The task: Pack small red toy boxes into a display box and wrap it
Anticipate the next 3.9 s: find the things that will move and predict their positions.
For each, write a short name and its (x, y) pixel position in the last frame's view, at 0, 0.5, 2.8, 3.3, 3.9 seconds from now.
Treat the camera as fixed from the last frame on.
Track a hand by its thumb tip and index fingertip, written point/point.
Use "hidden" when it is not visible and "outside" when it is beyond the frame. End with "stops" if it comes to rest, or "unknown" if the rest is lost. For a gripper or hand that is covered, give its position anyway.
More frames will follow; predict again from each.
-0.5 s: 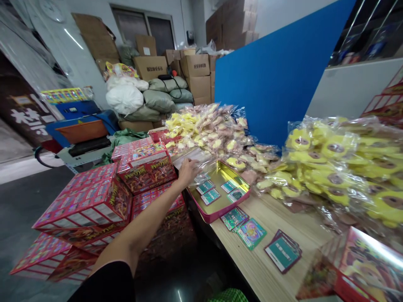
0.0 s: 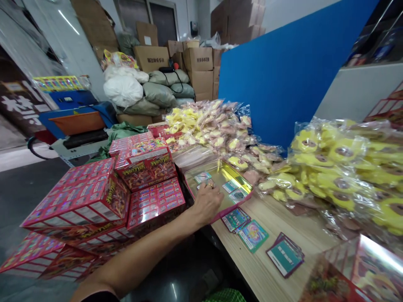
clear plastic wrapping bag: (217, 178) (241, 196) outside outside hidden
left hand: (219, 198)/(219, 202) (226, 196)/(225, 200) (210, 148)/(204, 151) outside outside

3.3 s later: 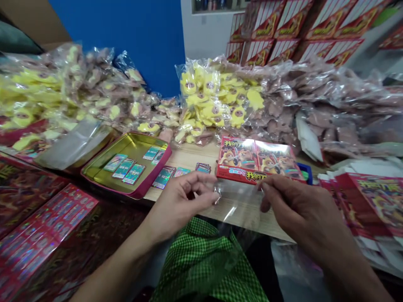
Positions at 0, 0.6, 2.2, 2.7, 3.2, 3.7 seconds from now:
clear plastic wrapping bag: (236, 218) (266, 228) (257, 184) (236, 199) (254, 204) (262, 206)
left hand: (223, 197)/(218, 182) (233, 181)/(228, 188) (205, 216)/(194, 171) (200, 188)/(204, 191) (214, 189)/(211, 196) (234, 197)/(238, 197)
right hand: (266, 187)/(267, 206) (321, 193)/(318, 211) (185, 247)/(165, 202) (238, 205)/(230, 161) (298, 197)/(293, 198) (252, 209)/(247, 204)

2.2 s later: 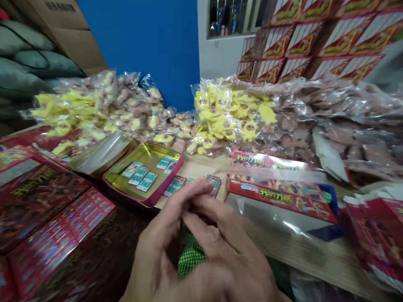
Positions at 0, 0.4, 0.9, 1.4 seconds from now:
clear plastic wrapping bag: (271, 206) (249, 218) (267, 225) (277, 229)
left hand: (218, 233)/(207, 186) (212, 203)/(216, 206) (225, 205)/(222, 212) (247, 216)/(250, 216)
right hand: (198, 263)/(180, 215) (250, 225)/(243, 179) (318, 223)/(313, 223) (266, 231)/(261, 225)

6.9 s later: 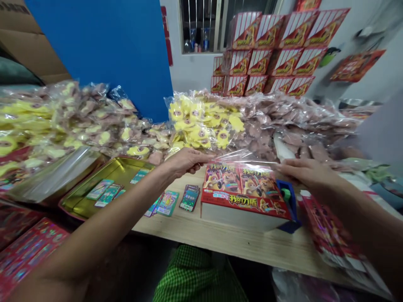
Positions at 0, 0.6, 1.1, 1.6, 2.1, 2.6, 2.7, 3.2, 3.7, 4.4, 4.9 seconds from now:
clear plastic wrapping bag: (242, 162) (245, 181) (245, 181) (245, 182) (246, 182) (240, 181) (240, 181) (240, 181) (241, 181) (238, 175) (239, 179)
left hand: (216, 160)/(205, 165) (212, 189)/(197, 196) (209, 193)/(202, 197) (209, 194)/(201, 197) (208, 195)/(199, 198) (207, 195)/(195, 193) (208, 194)/(196, 193) (208, 195)/(195, 195) (208, 194)/(195, 195) (226, 184)/(216, 171) (224, 164)/(220, 165)
right hand: (271, 172)/(287, 182) (282, 199)/(287, 212) (286, 203)/(293, 215) unknown

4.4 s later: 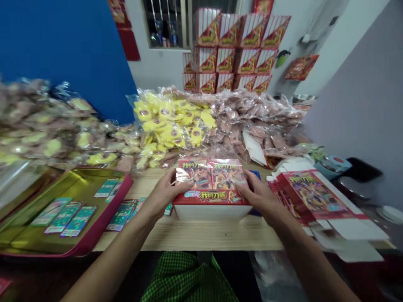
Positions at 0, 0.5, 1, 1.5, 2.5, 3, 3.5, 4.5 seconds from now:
red toy display box: (210, 189) (214, 191) (212, 188) (215, 192) (218, 193) (215, 193) (218, 201) (219, 201)
clear plastic wrapping bag: (210, 170) (212, 175) (212, 177) (215, 189) (218, 191) (215, 193) (218, 201) (219, 208)
left hand: (196, 182)/(189, 170) (197, 161)/(194, 163) (198, 156)/(194, 160) (189, 181)/(195, 168) (196, 152)/(193, 161) (195, 162)/(188, 162) (192, 166)/(189, 168) (186, 192)/(183, 196)
right hand: (232, 180)/(233, 170) (226, 162)/(226, 162) unknown

